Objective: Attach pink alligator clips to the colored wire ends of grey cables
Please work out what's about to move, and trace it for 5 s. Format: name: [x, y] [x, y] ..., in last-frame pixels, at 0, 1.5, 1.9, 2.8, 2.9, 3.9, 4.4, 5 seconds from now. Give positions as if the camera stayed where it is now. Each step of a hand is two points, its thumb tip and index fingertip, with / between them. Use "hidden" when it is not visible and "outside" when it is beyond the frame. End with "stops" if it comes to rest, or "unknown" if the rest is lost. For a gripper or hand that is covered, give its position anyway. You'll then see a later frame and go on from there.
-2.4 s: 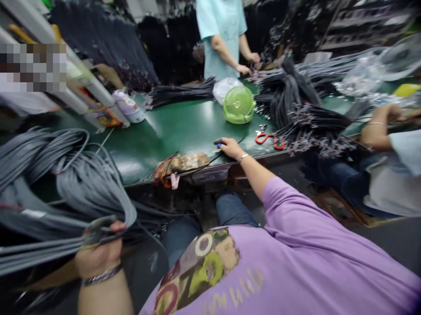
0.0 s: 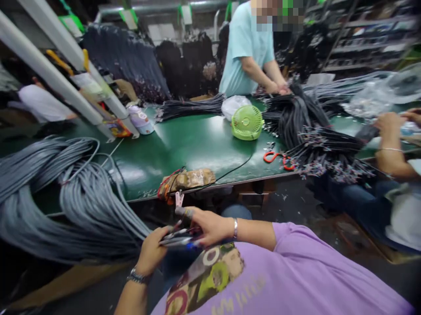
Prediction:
bunch of grey cables with colored wire ends: [168, 238] [137, 241] [156, 229] [145, 230] [152, 227] [159, 218] [147, 227] [153, 226]
left hand: [170, 240]/[176, 234] [171, 231]/[176, 223] [180, 237]/[177, 247] [174, 231]/[177, 234] [176, 232]/[179, 234] [179, 229]/[181, 234] [174, 226]/[180, 232] [178, 226]/[184, 233]
right hand: [192, 242]/[179, 212] [177, 233]/[180, 232] [168, 229]/[178, 230] [167, 230]/[174, 224] [166, 229]/[173, 226] [170, 226]/[177, 226] [177, 223]/[180, 223] [176, 218]/[182, 220]

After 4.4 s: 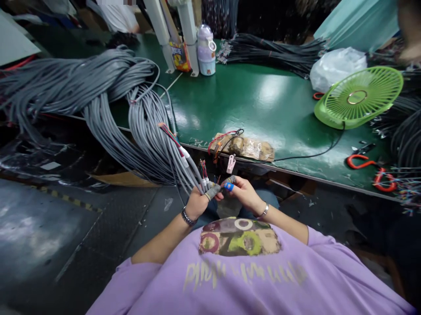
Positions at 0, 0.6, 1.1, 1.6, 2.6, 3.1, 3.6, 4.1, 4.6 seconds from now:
bunch of grey cables with colored wire ends: [195, 176] [201, 177] [195, 173] [208, 162] [206, 164] [200, 170] [203, 169] [195, 177] [196, 174]
left hand: [220, 186]/[222, 194] [224, 189]/[225, 197] [225, 184]/[225, 192] [232, 179]/[231, 187] [229, 183]/[229, 191] [230, 181]/[230, 191] [230, 182]/[231, 191] [228, 184]/[229, 194] [228, 181]/[230, 188]
right hand: [224, 186]/[224, 186] [224, 181]/[226, 183] [242, 161]/[233, 171] [240, 156]/[231, 167] [241, 153]/[227, 163] [235, 158]/[233, 166] [237, 153]/[227, 162] stops

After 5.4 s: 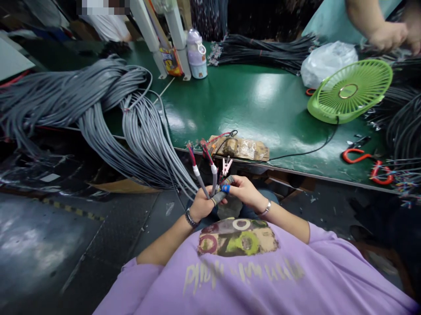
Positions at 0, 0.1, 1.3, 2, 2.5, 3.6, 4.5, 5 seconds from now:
bunch of grey cables with colored wire ends: [205, 182] [201, 181] [201, 170] [194, 172] [197, 172] [196, 176] [195, 175] [192, 177]
left hand: [229, 195]/[226, 198] [226, 192]/[225, 196] [228, 183]/[228, 190] [223, 182]/[226, 189] [224, 183]/[227, 189] [223, 188]/[224, 192] stops
right hand: [222, 188]/[224, 189] [222, 185]/[225, 186] [230, 154]/[222, 164] [233, 157]/[223, 166] [231, 154]/[221, 164] [227, 183]/[226, 185] [221, 183]/[225, 185] [224, 181]/[225, 186]

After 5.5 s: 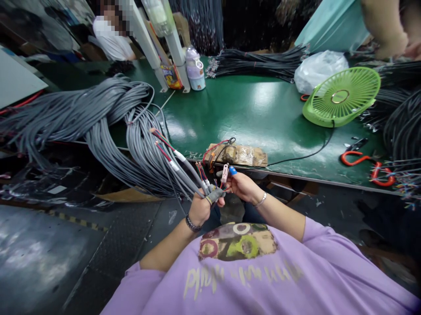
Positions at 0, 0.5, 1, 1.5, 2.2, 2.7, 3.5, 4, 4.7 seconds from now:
bunch of grey cables with colored wire ends: [190, 176] [194, 174] [196, 177] [198, 186] [196, 185] [189, 185] [197, 179] stops
right hand: [229, 167]/[223, 178] [231, 163]/[222, 174] [233, 163]/[221, 174] [222, 193]/[225, 192] [222, 190]/[225, 192] [231, 181]/[228, 189] [232, 160]/[221, 172] [231, 159]/[221, 170] [234, 163]/[221, 176]

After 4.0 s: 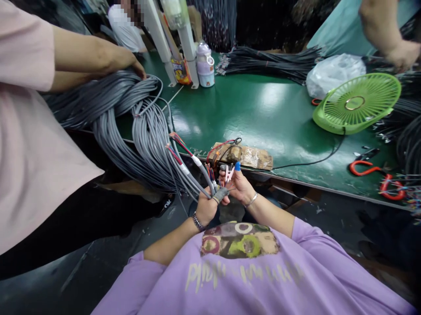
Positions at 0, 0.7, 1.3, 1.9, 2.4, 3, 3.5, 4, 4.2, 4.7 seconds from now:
bunch of grey cables with colored wire ends: [200, 178] [197, 180] [226, 188] [204, 185] [193, 188] [187, 185] [195, 176] [197, 175] [193, 178] [192, 181]
left hand: [227, 189]/[228, 196] [225, 192]/[226, 200] [228, 204]/[228, 205] [227, 197]/[226, 201] [222, 196]/[223, 200] [218, 192]/[221, 200] [228, 189]/[229, 196] [227, 189]/[228, 198] stops
right hand: [235, 160]/[224, 169] [238, 164]/[224, 176] [224, 196]/[224, 198] [228, 196]/[226, 192] [221, 191]/[223, 194] [235, 181]/[232, 186] [235, 167]/[227, 178] [235, 162]/[226, 172] stops

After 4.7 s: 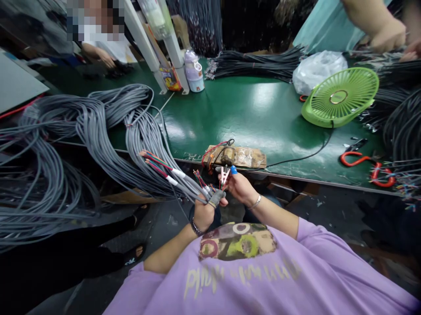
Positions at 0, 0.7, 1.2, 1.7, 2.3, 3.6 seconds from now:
right hand: [230, 166]/[221, 174] [230, 164]/[221, 173] [228, 167]/[220, 173] [230, 165]/[220, 174] [222, 194]/[220, 194] [230, 170]/[225, 178]

